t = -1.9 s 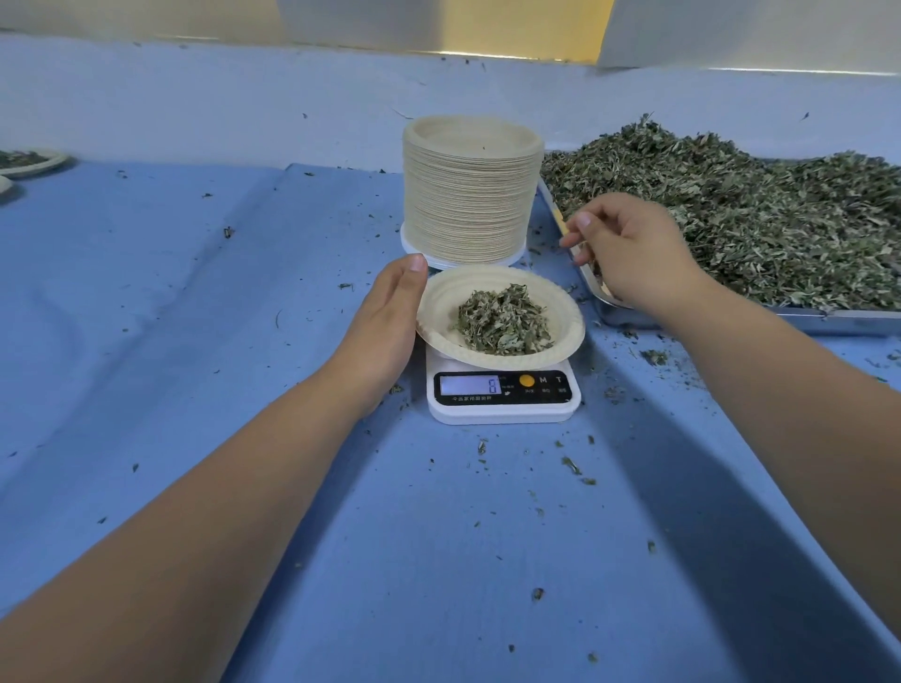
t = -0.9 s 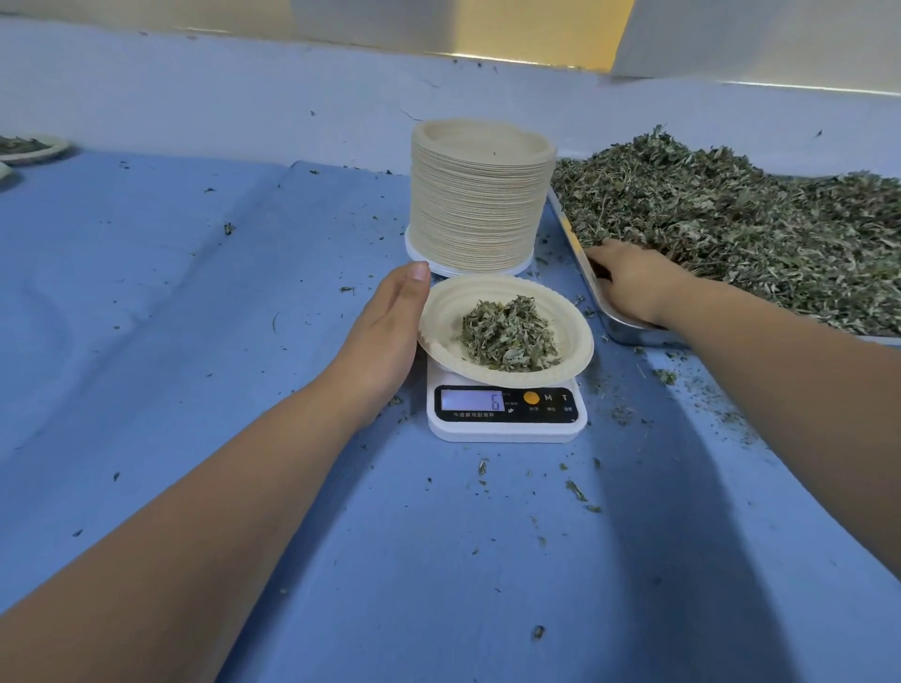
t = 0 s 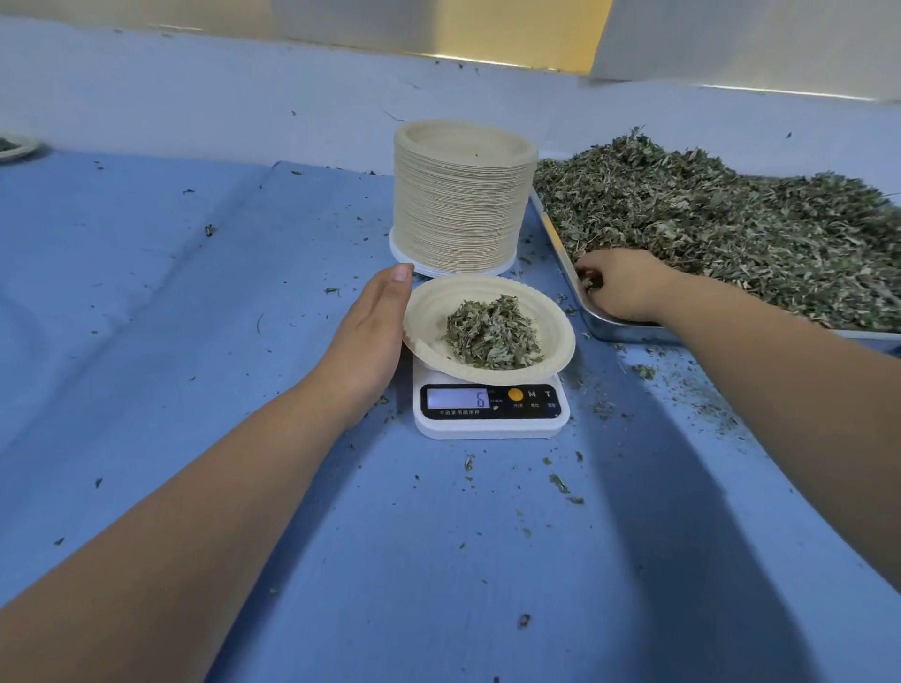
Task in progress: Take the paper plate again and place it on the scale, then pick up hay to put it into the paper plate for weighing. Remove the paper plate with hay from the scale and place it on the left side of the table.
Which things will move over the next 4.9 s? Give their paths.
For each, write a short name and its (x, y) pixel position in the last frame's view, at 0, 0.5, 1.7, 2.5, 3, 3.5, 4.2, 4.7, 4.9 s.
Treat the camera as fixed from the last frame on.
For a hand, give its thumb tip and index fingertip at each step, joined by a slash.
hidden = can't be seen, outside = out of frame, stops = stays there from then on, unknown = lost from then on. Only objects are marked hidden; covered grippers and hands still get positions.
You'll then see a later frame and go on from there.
beige paper plate: (489, 330) (489, 330) (489, 330) (489, 330) (489, 330) (477, 314) (43, 332) outside outside
bunch of dried green hay: (590, 279) (609, 256) (457, 304) (457, 304) (457, 304) hidden hidden hidden hidden
left hand: (397, 262)/(417, 258) (399, 261)/(418, 258) (402, 272)/(442, 274) unknown
right hand: (594, 291)/(582, 288) (594, 262)/(600, 250) (561, 259)/(540, 260) (602, 288)/(614, 317) (583, 290)/(606, 324) (535, 272)/(553, 312) (70, 412)/(148, 363) outside outside

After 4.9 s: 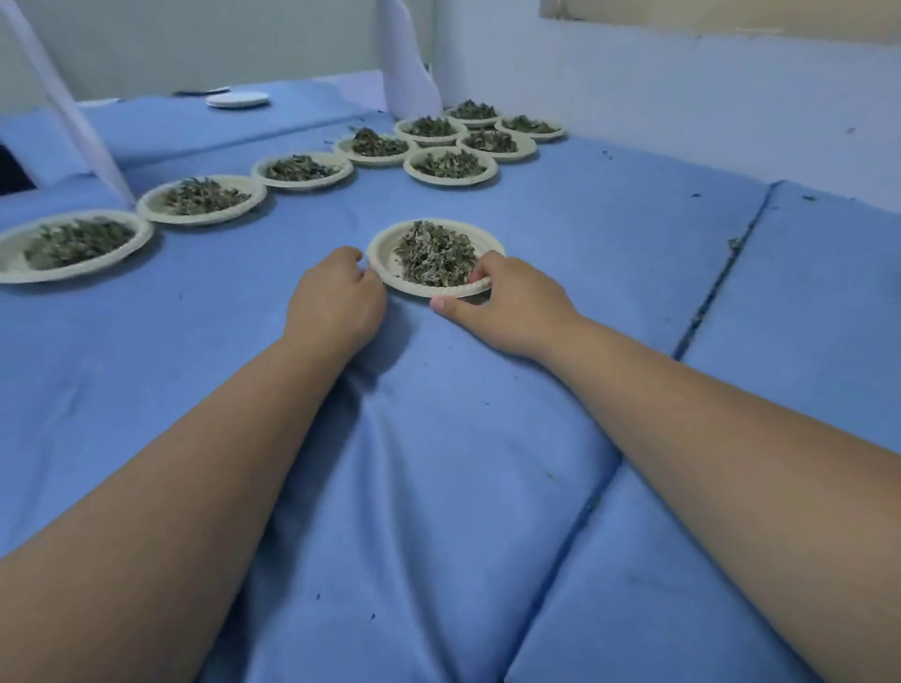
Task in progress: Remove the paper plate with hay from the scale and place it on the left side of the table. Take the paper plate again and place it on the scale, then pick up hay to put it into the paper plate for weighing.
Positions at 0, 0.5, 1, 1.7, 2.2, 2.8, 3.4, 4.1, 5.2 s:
beige paper plate: (436, 258) (381, 199) (377, 190) (436, 198) hidden hidden hidden hidden hidden
left hand: (360, 269)/(365, 277) (390, 288)/(380, 299) (412, 289)/(390, 272) (649, 351)/(656, 269) outside outside outside outside outside
right hand: (433, 301)/(475, 287) (387, 225)/(424, 212) (387, 221)/(428, 189) (671, 330)/(645, 309) outside outside outside outside outside

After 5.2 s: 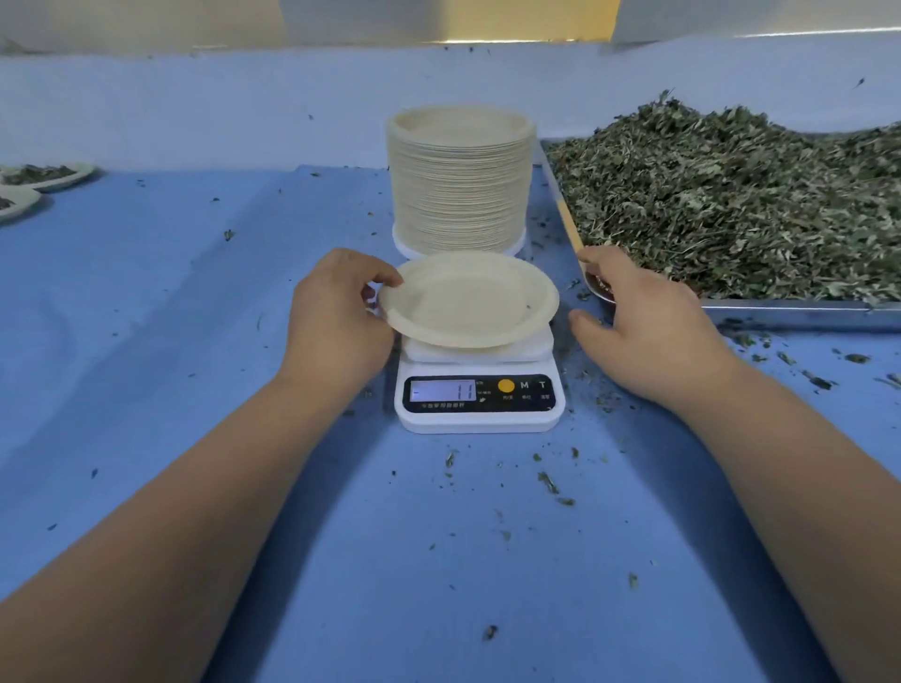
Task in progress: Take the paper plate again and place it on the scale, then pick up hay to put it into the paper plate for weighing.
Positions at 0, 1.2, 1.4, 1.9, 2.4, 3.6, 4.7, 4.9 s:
left hand: (364, 308)/(398, 285) (362, 249)/(379, 259) (373, 259)/(415, 265) (381, 262)/(389, 289) (386, 271)/(395, 264) (383, 266)/(391, 258) (378, 271)/(407, 285) (381, 277)/(399, 291)
right hand: (575, 310)/(582, 251) (543, 368)/(525, 243) (542, 367)/(525, 243) (538, 372)/(521, 245) (540, 378)/(523, 241) (571, 236)/(597, 276) (571, 247)/(603, 271) (569, 259)/(608, 302)

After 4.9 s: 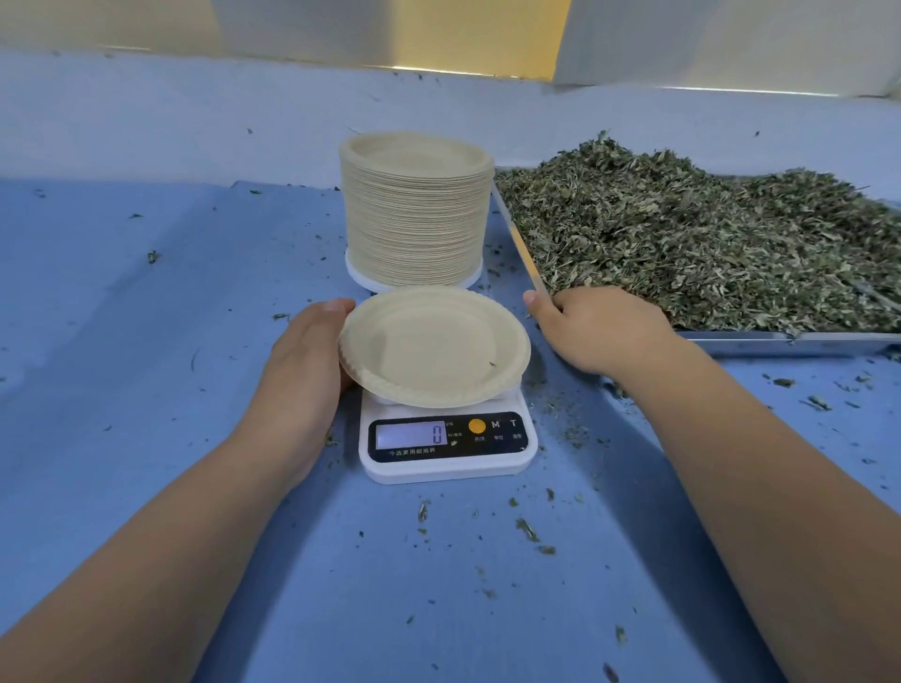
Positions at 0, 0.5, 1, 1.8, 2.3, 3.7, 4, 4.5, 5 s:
bunch of dried green hay: (568, 290) (592, 274) (587, 261) (445, 356) stops
bunch of dried green hay: hidden hidden hidden hidden hidden hidden (588, 261) (583, 254) (610, 234)
left hand: (342, 315)/(360, 328) (342, 314)/(375, 314) (337, 306)/(354, 290) (340, 308)/(364, 305) (345, 308)/(376, 310) (340, 309)/(362, 298) (338, 311)/(363, 302) (334, 309)/(356, 298) (332, 309)/(356, 297)
right hand: (529, 292)/(566, 333) (573, 252)/(599, 297) (570, 234)/(586, 279) (575, 269)/(579, 277) (569, 282)/(602, 331) (604, 281)/(586, 273) (601, 292)/(594, 254) (596, 256)/(580, 246) (612, 237)/(604, 222)

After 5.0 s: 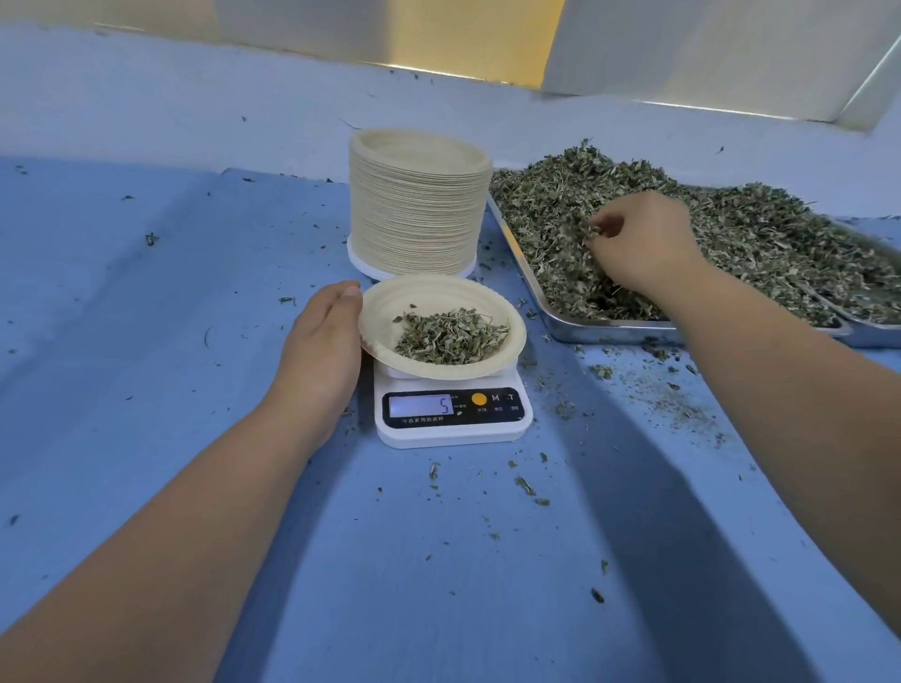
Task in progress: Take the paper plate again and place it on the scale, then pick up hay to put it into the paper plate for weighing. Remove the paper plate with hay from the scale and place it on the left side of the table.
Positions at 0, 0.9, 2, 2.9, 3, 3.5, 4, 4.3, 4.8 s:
beige paper plate: (442, 325) (442, 325) (442, 325) (442, 325) (442, 325) (428, 324) (176, 367) outside outside
bunch of dried green hay: (594, 234) (414, 303) (414, 303) (414, 303) (414, 303) hidden hidden hidden hidden
left hand: (348, 291)/(367, 282) (352, 288)/(369, 279) (356, 287)/(384, 275) (360, 291)/(375, 270) (361, 291)/(374, 269) (353, 285)/(348, 276) (81, 326)/(128, 327) outside outside
right hand: (596, 236)/(589, 223) (462, 227)/(433, 217) (510, 254)/(510, 269) (559, 290)/(550, 277) (559, 287)/(556, 270) (482, 279)/(492, 296) (214, 440)/(248, 389) outside outside

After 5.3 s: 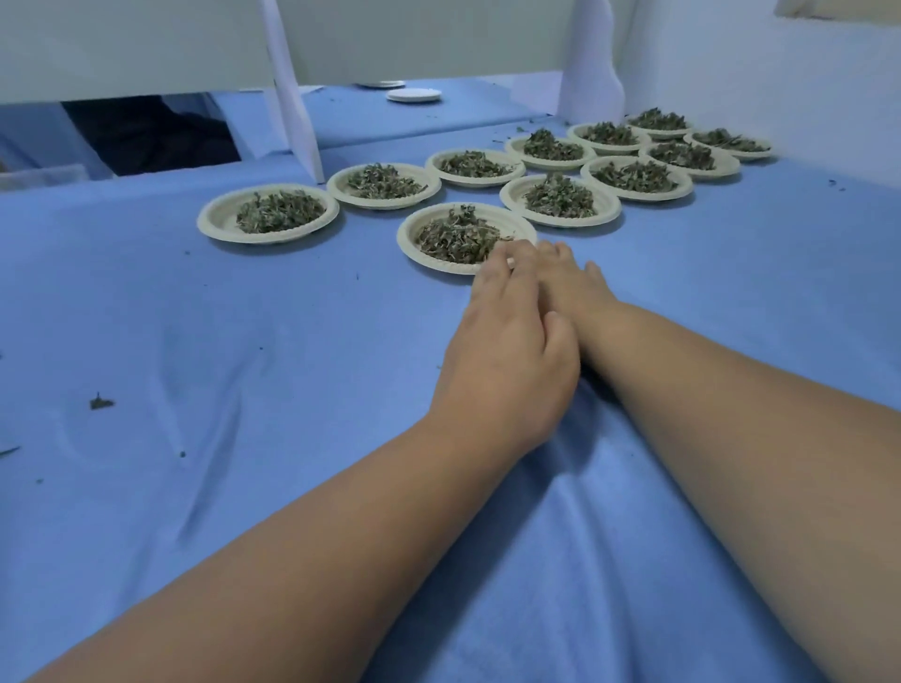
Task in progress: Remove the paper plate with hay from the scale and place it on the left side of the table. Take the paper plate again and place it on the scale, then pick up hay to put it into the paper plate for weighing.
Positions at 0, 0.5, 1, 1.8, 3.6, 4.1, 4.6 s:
left hand: (540, 311)/(530, 240) (548, 332)/(550, 275) (691, 385)/(678, 357) unknown
right hand: (501, 280)/(506, 248) (517, 293)/(536, 230) (625, 412)/(618, 332) unknown

